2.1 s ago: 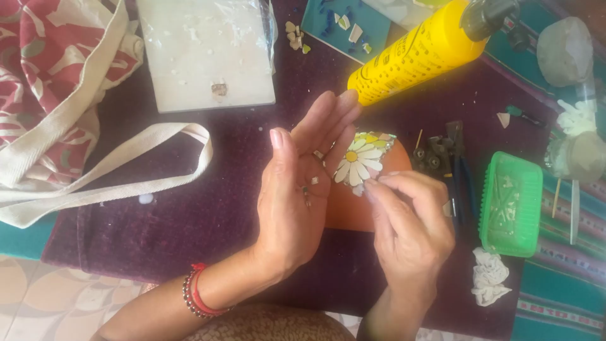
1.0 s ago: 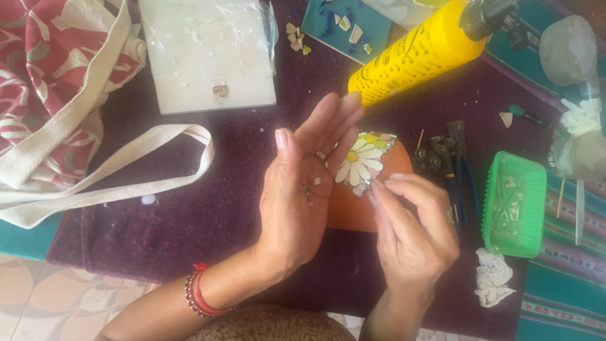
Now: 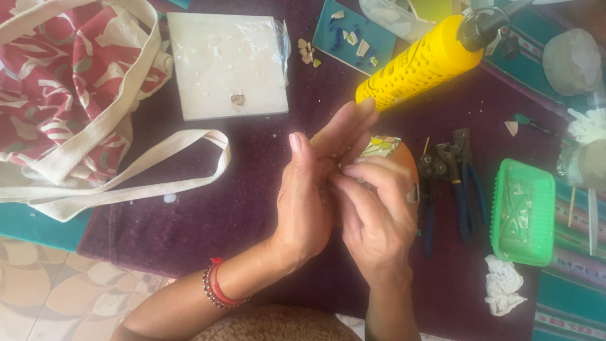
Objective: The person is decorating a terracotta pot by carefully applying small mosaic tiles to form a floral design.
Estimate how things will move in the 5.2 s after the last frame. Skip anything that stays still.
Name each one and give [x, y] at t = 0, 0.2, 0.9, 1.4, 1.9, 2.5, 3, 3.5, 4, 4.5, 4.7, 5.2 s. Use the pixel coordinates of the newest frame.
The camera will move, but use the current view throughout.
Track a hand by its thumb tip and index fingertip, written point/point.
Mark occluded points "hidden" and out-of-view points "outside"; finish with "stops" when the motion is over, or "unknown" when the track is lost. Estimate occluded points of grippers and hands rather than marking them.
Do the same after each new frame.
right hand: [339, 179]/[335, 172] [392, 174]/[393, 173] [375, 185]/[368, 186] [377, 187]/[374, 185] [376, 189]/[367, 189] [383, 196]/[373, 191] [393, 192]/[374, 184] [396, 194]/[375, 184] [397, 196]/[375, 186] [399, 196]/[376, 188] [375, 198]/[370, 195] [375, 196]/[366, 191]

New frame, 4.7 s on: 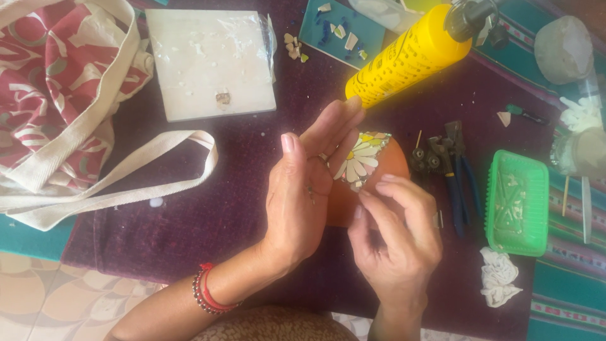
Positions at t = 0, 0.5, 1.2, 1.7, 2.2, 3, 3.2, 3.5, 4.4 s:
tiny mirror tile: hidden hidden hidden hidden [379, 184] [354, 186] [352, 187] [353, 189] [356, 191]
left hand: [285, 141]/[337, 105] [286, 141]/[337, 104] [264, 163]/[342, 107] [269, 155]/[341, 105] [272, 145]/[340, 104] [276, 145]/[341, 103] [279, 147]/[340, 105] stops
right hand: [366, 197]/[360, 194] [365, 195]/[356, 190] [323, 194]/[317, 186] [317, 186]/[316, 184] [386, 185]/[384, 185] [360, 186]/[355, 188] [361, 187]/[352, 191] [358, 191]/[353, 194] [358, 190]/[365, 200]

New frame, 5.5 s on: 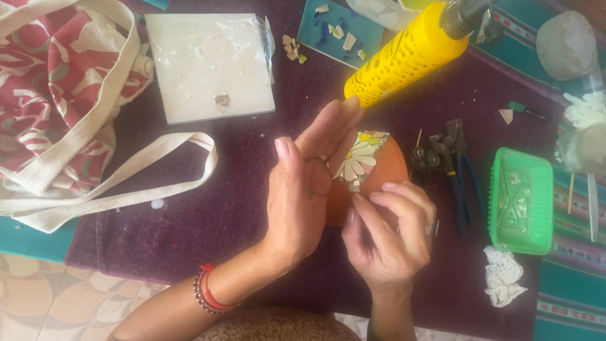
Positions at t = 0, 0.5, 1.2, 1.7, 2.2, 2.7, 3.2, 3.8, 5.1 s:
tiny mirror tile: hidden hidden hidden [381, 199] [375, 196] [367, 187] stops
left hand: [279, 145]/[335, 105] [271, 149]/[333, 103] [255, 161]/[334, 105] [261, 155]/[333, 107] [266, 155]/[336, 105] [267, 156]/[337, 105] [269, 154]/[336, 105] [270, 154]/[337, 105] [274, 155]/[338, 106]
right hand: [355, 204]/[354, 197] [374, 211]/[373, 205] [313, 206]/[310, 196] [385, 203]/[385, 202] [379, 192]/[381, 199] [375, 185]/[373, 196] [368, 186]/[406, 171] [371, 191]/[405, 179] [367, 184]/[401, 170]

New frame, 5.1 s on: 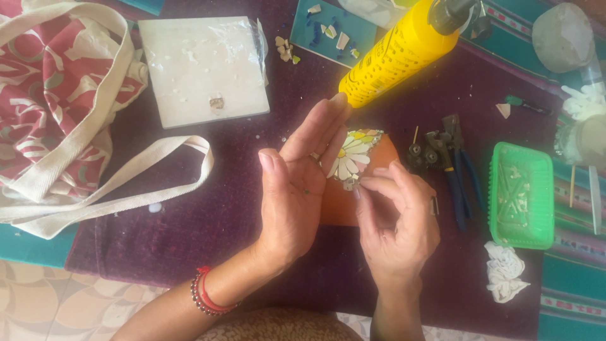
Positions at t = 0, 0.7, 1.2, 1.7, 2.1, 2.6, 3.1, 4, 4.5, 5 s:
left hand: [263, 155]/[326, 104] [265, 155]/[328, 104] [265, 154]/[328, 106] [264, 156]/[326, 105] [263, 154]/[326, 106] [265, 157]/[326, 106] [266, 158]/[327, 106] [272, 164]/[329, 109] stops
right hand: [360, 182]/[392, 167] [371, 185]/[402, 168] [370, 189]/[391, 175] [372, 213]/[389, 185] [363, 202]/[374, 184] [350, 196]/[372, 184] [355, 194]/[386, 177] [372, 192]/[415, 174] [373, 198]/[420, 180] [359, 214]/[388, 195]

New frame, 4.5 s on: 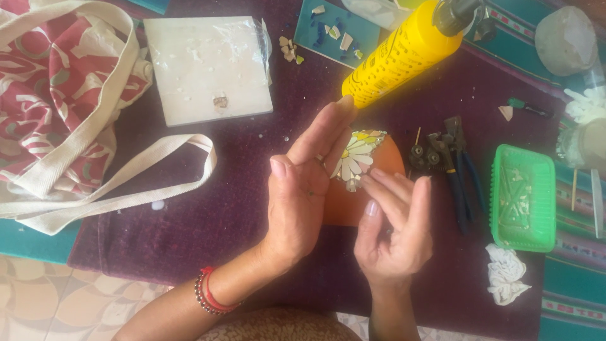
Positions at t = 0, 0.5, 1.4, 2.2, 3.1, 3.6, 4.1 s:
tiny mirror tile: hidden hidden hidden [371, 183] [377, 180] [368, 175] [349, 190]
left hand: [275, 163]/[333, 109] [277, 164]/[333, 110] [264, 191]/[335, 110] [356, 180]/[360, 155] [371, 189]/[377, 182] [364, 183]/[365, 176] [345, 192]/[344, 188]
right hand: [375, 198]/[423, 180] [361, 214]/[391, 194] [318, 199]/[318, 190] [385, 186]/[374, 183] [388, 184]/[381, 178] [395, 181]/[389, 174] [396, 182]/[386, 176]

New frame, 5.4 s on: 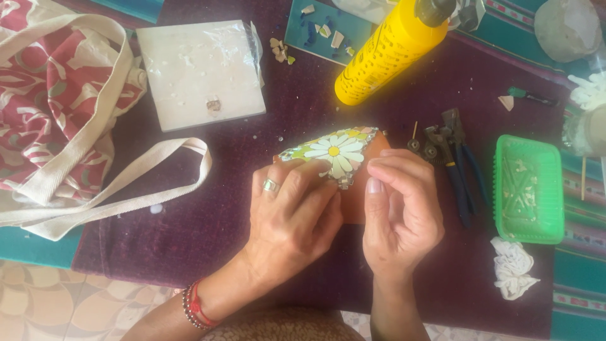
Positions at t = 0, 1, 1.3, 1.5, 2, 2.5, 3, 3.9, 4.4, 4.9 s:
right hand: [378, 176]/[371, 171] [387, 181]/[372, 172] [388, 184]/[370, 172] [388, 184]/[372, 172] [357, 188]/[379, 181] [352, 186]/[376, 179] [351, 187]/[388, 181] [378, 196]/[395, 181] [381, 195]/[389, 175] [377, 195]/[382, 171]

